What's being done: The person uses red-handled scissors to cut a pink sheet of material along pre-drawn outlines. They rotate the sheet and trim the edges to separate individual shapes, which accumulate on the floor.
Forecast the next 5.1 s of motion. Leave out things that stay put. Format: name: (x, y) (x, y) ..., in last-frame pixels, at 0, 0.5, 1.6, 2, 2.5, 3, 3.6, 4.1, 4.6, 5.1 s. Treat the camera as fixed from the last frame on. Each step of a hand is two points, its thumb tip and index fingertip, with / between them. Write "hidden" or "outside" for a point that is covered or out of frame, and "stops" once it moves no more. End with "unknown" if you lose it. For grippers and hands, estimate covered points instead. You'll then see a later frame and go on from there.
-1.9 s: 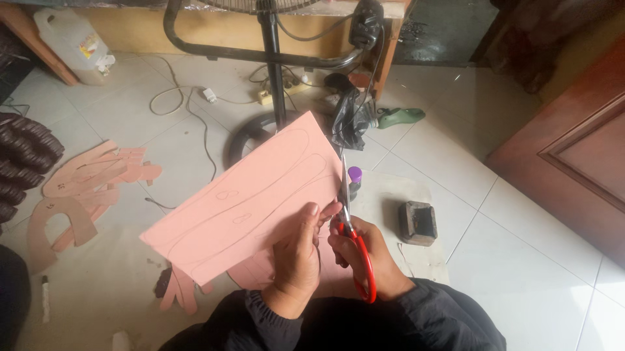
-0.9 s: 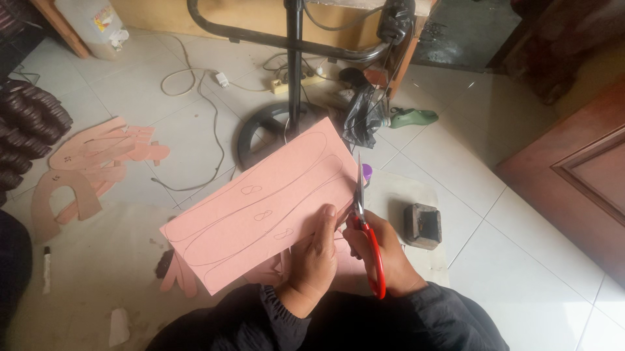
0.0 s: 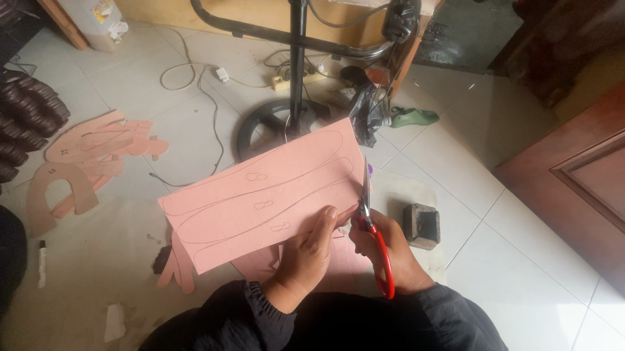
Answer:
red-handled scissors: (368, 222) (371, 222) (354, 226) (354, 234) (360, 236) (361, 232) (364, 233) stops
pink sheet with drawn outlines: (264, 198) (263, 189) (281, 142) (279, 142) (279, 150) (274, 162) (277, 138) (284, 137) (300, 129) (298, 128)
left hand: (331, 216)/(345, 213) (326, 209)/(344, 209) (319, 194)/(327, 195) (321, 198)/(334, 201) (330, 204)/(340, 216) (330, 204)/(338, 223) (326, 202)/(319, 231) (325, 202)/(332, 223) (328, 211)/(332, 223) (324, 207)/(331, 221)
right hand: (353, 235)/(357, 237) (358, 234)/(362, 237) (340, 237)/(342, 244) (340, 254)/(333, 250) (341, 245)/(341, 238) (345, 243)/(351, 244) (352, 246)/(361, 246) (355, 244)/(364, 246) (353, 251)/(355, 251) (356, 250)/(361, 254)

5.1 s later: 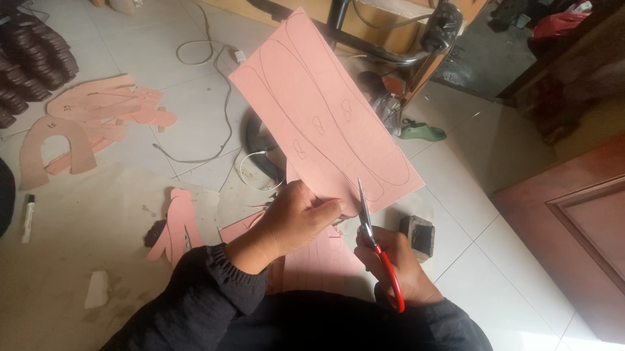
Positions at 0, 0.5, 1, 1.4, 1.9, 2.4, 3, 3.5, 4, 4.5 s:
red-handled scissors: (371, 240) (368, 239) (367, 243) (366, 242) (359, 242) (359, 247) (357, 245) (357, 245) (356, 243) (353, 242)
pink sheet with drawn outlines: (324, 121) (322, 121) (338, 126) (335, 127) (331, 124) (337, 138) (332, 137) (342, 148) (339, 147) (334, 147)
left hand: (338, 204)/(341, 218) (337, 204)/(343, 213) (337, 214)/(340, 223) (335, 212)/(341, 219) (331, 192)/(328, 190) (333, 200)/(333, 203) (327, 199)/(327, 200) (331, 209)/(322, 217) (332, 205)/(334, 206) (318, 176)/(317, 172)
right hand: (359, 251)/(363, 255) (356, 250)/(361, 253) (355, 254)/(362, 261) (354, 253)/(361, 263) (349, 253)/(357, 264) (348, 257)/(354, 268) (347, 255)/(354, 270) (348, 257)/(351, 270) (346, 254)/(346, 267) (343, 252)/(348, 266)

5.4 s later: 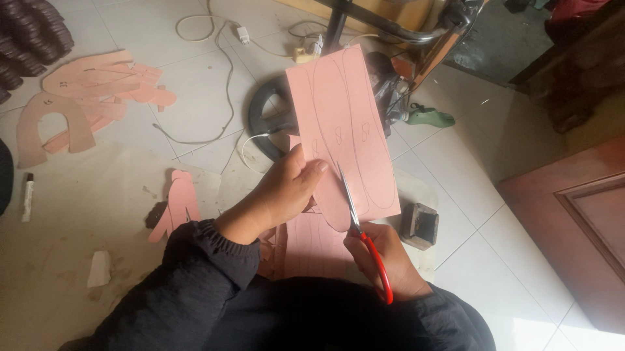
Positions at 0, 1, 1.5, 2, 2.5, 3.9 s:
red-handled scissors: (359, 231) (344, 234) (349, 234) (351, 232) (354, 234) (361, 235)
pink sheet with drawn outlines: (342, 136) (345, 161) (349, 154) (350, 152) (356, 162) (358, 168)
left hand: (324, 163)/(323, 165) (323, 181)/(303, 193) (328, 179)/(317, 192) (329, 177)/(324, 188) (334, 189)/(324, 199) (334, 179)/(314, 193)
right hand: (348, 240)/(351, 253) (336, 247)/(329, 258) (344, 251)/(347, 262) (344, 245)/(346, 262) (347, 245)/(345, 253) (359, 250)/(343, 239)

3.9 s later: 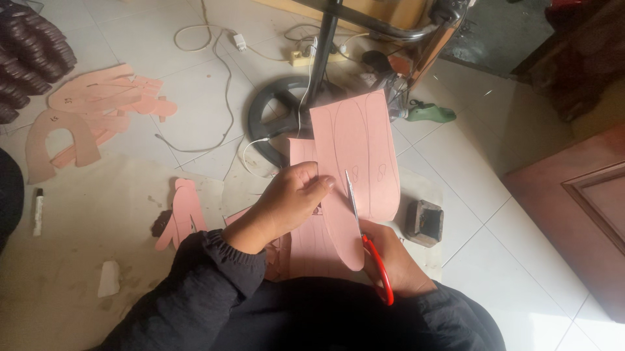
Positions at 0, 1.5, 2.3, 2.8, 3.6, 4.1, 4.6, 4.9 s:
pink sheet with drawn outlines: (355, 168) (358, 177) (350, 176) (357, 184) (359, 189) (357, 192) (365, 189) (365, 191)
left hand: (332, 180)/(313, 195) (336, 187)/(321, 202) (327, 173)/(314, 186) (334, 184)/(318, 198) (334, 191)/(331, 199) (334, 188)/(331, 197) (338, 194)/(340, 199) (340, 194)/(333, 204)
right hand: (361, 250)/(345, 239) (357, 247)/(349, 247) (352, 244)/(343, 244) (356, 250)/(343, 246) (350, 253)/(338, 243) (347, 260)/(343, 250) (348, 257)/(343, 248) (350, 259)/(352, 252)

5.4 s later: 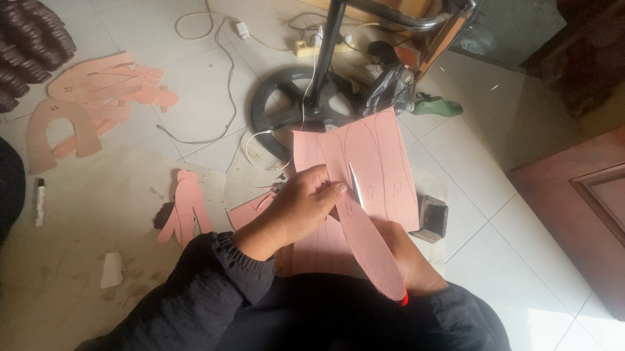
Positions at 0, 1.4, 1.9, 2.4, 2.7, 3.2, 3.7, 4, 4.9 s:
red-handled scissors: (364, 211) (363, 208) (360, 204) (367, 223) (366, 214) (364, 210) (366, 229) (370, 232) (369, 204)
pink sheet with drawn outlines: (370, 185) (374, 189) (372, 186) (374, 199) (376, 196) (373, 192) (371, 196) (378, 197) (378, 190)
left hand: (343, 187)/(340, 195) (342, 182)/(334, 194) (339, 178)/(331, 191) (347, 193)/(342, 198) (348, 190)/(338, 198) (346, 185)/(336, 199) (340, 170)/(331, 186) (352, 186)/(344, 197) (351, 186)/(351, 205)
right hand: (356, 254)/(356, 244) (359, 251)/(359, 245) (358, 243)/(356, 240) (354, 257)/(357, 256) (356, 259)/(358, 250) (357, 248)/(361, 247) (354, 243)/(353, 242) (353, 254)/(353, 240) (351, 240)/(344, 221)

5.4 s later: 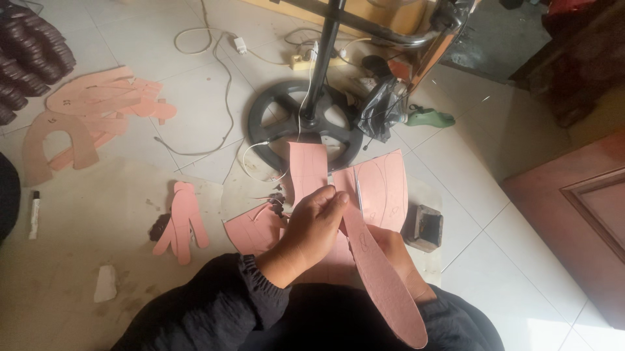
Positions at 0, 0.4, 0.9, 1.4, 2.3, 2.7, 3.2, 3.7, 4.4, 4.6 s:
red-handled scissors: (362, 211) (358, 218) (362, 214) (360, 217) (368, 236) stops
pink sheet with drawn outlines: (370, 199) (365, 199) (371, 201) (368, 202) (374, 206) (377, 209) (373, 211) stops
left hand: (345, 195)/(344, 214) (336, 182)/(341, 194) (347, 193)/(351, 203) (342, 190)/(345, 202) (349, 198)/(357, 198) (356, 205)/(365, 205) (350, 206)/(359, 204) (355, 202)/(361, 209) stops
right hand: (350, 246)/(344, 229) (349, 254)/(348, 246) (352, 248)/(343, 233) (352, 248)/(344, 234) (351, 254)/(343, 232) (351, 250)/(348, 237) (365, 247)/(358, 245) (355, 250)/(350, 232) (358, 248)/(349, 237) (359, 249)/(356, 245)

